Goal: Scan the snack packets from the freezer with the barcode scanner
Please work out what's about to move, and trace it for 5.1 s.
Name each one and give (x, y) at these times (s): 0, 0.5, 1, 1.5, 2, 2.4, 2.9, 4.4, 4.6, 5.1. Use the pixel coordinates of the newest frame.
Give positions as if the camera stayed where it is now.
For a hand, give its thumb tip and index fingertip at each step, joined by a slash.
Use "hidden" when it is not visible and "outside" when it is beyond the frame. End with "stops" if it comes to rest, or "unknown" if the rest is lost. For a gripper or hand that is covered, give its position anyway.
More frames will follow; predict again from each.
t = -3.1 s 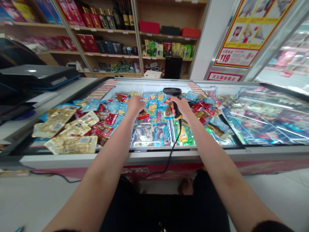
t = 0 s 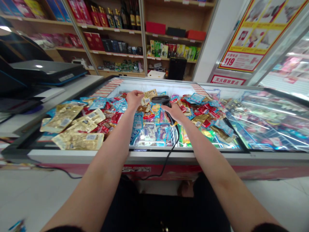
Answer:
black barcode scanner: (165, 103) (164, 104) (165, 104) (172, 104) (199, 97) (196, 97) (181, 100) (168, 102) stops
small gold snack packet: (149, 97) (149, 96) (148, 96) (155, 98) (183, 101) (179, 103) stops
small gold snack packet: hidden hidden hidden hidden (148, 107) (148, 107) (148, 107) (148, 99) stops
left hand: (143, 95)/(142, 94) (142, 95)/(141, 93) (142, 95)/(141, 93) (149, 97)/(148, 95) (176, 99)/(175, 102) (176, 107)/(178, 110) (147, 104)/(149, 99) (144, 100)/(145, 98) stops
right hand: (159, 107)/(166, 111) (159, 107)/(166, 112) (158, 107)/(166, 112) (166, 105)/(172, 109) (193, 93)/(196, 99) (191, 94)/(194, 99) (175, 98)/(179, 102) (162, 102)/(166, 106) (162, 102)/(166, 107) (162, 103)/(165, 109)

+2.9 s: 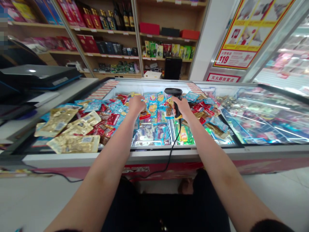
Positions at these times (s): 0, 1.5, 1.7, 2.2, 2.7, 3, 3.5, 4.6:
black barcode scanner: (176, 99) (163, 101) (163, 101) (162, 102) (162, 102) (162, 101) (162, 101) (195, 93)
small gold snack packet: (143, 108) (143, 99) (142, 98) (141, 98) (141, 98) (141, 97) (142, 97) (181, 99)
left hand: (143, 104)/(145, 100) (140, 101)/(140, 98) (139, 100)/(140, 97) (138, 100)/(139, 96) (137, 100)/(139, 96) (137, 99)/(139, 95) (139, 100)/(139, 96) (177, 104)/(180, 103)
right hand: (170, 97)/(174, 101) (158, 102)/(161, 106) (157, 102)/(161, 106) (157, 103)/(161, 109) (157, 103)/(161, 107) (156, 102)/(161, 106) (156, 103)/(161, 107) (190, 91)/(194, 96)

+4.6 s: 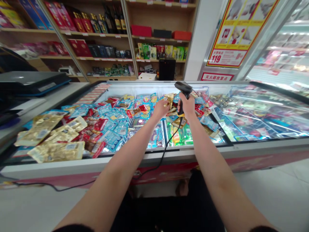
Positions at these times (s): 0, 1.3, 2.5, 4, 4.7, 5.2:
black barcode scanner: (183, 93) (172, 100) (150, 105) (151, 106) (186, 96) (182, 98)
red snack packet: (141, 110) (145, 108) (132, 99) (137, 99) (171, 100) (171, 101)
left hand: (168, 106)/(170, 105) (144, 108)/(145, 104) (130, 103)/(126, 101) (135, 104)/(132, 103) (168, 102)/(169, 100) (161, 105)/(162, 103)
right hand: (178, 92)/(183, 97) (166, 99)/(170, 102) (144, 107)/(150, 110) (146, 108)/(152, 112) (180, 95)/(184, 99) (177, 96)/(181, 101)

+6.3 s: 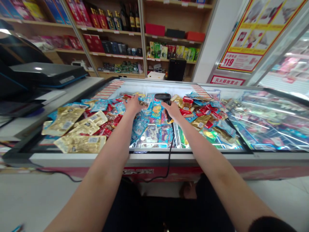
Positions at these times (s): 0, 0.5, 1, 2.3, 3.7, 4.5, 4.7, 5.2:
black barcode scanner: (166, 102) (167, 102) (166, 102) (167, 103) (201, 96) (177, 98) (168, 100) (169, 103)
red snack packet: (143, 103) (150, 101) (148, 98) (149, 98) (187, 100) hidden hidden hidden
blue snack packet: hidden hidden hidden hidden hidden hidden (146, 107) (152, 104)
left hand: (149, 109)/(138, 96) (146, 104)/(145, 100) (144, 101)/(144, 97) (143, 101)/(143, 97) (186, 105)/(187, 106) (148, 103)/(145, 100) (146, 104)/(142, 101) (152, 108)/(149, 102)
right hand: (160, 103)/(164, 106) (162, 103)/(166, 106) (161, 104)/(166, 109) (162, 105)/(166, 109) (195, 93)/(198, 99) (171, 97)/(175, 102) (162, 99)/(166, 104) (163, 102)/(167, 106)

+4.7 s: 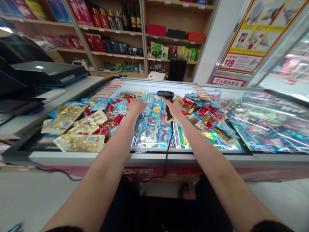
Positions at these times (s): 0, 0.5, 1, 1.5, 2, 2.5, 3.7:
black barcode scanner: (168, 100) (169, 103) (169, 103) (167, 104) (167, 104) (172, 104) (198, 102)
blue snack packet: (146, 107) (152, 104) (150, 98) (148, 96) (148, 96) (156, 97) hidden
left hand: (146, 104)/(142, 101) (152, 108)/(149, 102) (150, 100)/(148, 98) (147, 99)/(146, 96) (146, 99)/(146, 96) (153, 99)/(153, 97) (179, 110)/(181, 105)
right hand: (162, 99)/(166, 104) (163, 102)/(167, 106) (162, 104)/(167, 109) (161, 107)/(166, 112) (161, 108)/(166, 112) (166, 106)/(171, 111) (193, 101)/(196, 106)

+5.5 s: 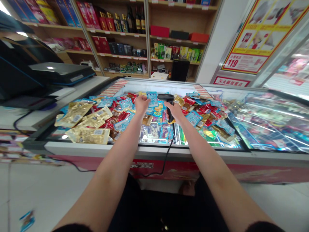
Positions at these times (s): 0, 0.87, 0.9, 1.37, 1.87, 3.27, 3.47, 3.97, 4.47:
black barcode scanner: (169, 102) (168, 104) (168, 104) (168, 105) (172, 103) (185, 99) (171, 99) (162, 103) (161, 103)
blue snack packet: hidden (150, 97) (150, 97) (150, 97) hidden (190, 103) stops
blue snack packet: hidden hidden hidden hidden hidden hidden hidden (141, 109) (145, 101)
right hand: (163, 102)/(167, 107) (163, 107)/(167, 112) (163, 107)/(167, 112) (163, 107)/(167, 112) (166, 104)/(170, 108) (179, 97)/(182, 103) (166, 99)/(169, 104) (155, 103)/(160, 108) (156, 104)/(160, 109)

